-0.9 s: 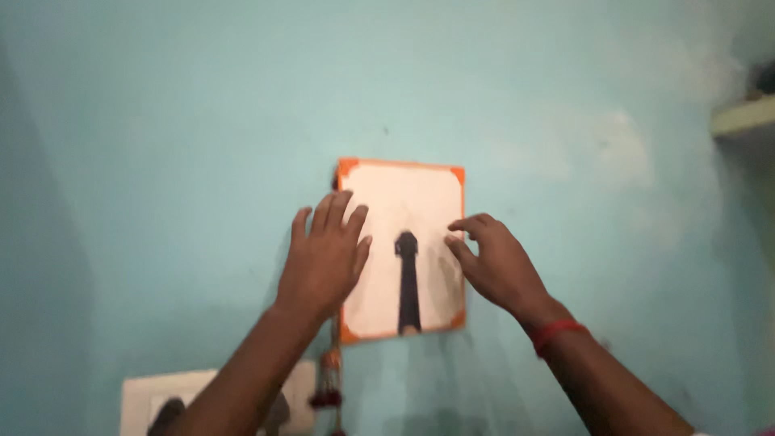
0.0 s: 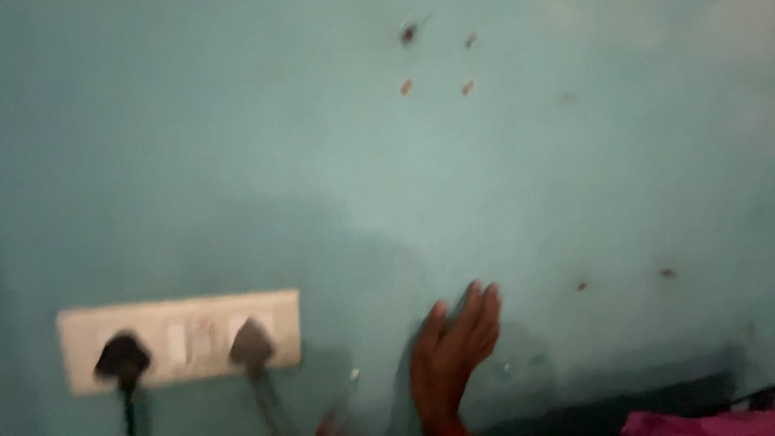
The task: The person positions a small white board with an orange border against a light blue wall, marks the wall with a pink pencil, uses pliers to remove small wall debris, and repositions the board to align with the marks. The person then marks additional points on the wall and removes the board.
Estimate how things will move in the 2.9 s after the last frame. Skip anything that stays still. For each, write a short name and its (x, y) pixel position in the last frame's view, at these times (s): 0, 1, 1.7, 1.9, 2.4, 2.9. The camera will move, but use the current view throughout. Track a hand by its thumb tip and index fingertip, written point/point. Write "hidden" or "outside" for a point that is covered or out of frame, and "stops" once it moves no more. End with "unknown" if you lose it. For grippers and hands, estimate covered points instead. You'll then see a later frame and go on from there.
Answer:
left hand: (385, 339)/(375, 304) (381, 324)/(389, 294) (342, 378)/(357, 345) (328, 386)/(345, 355) outside outside
right hand: (454, 291)/(487, 274) (403, 311)/(408, 277) (380, 383)/(379, 354) (358, 391)/(358, 363) outside outside

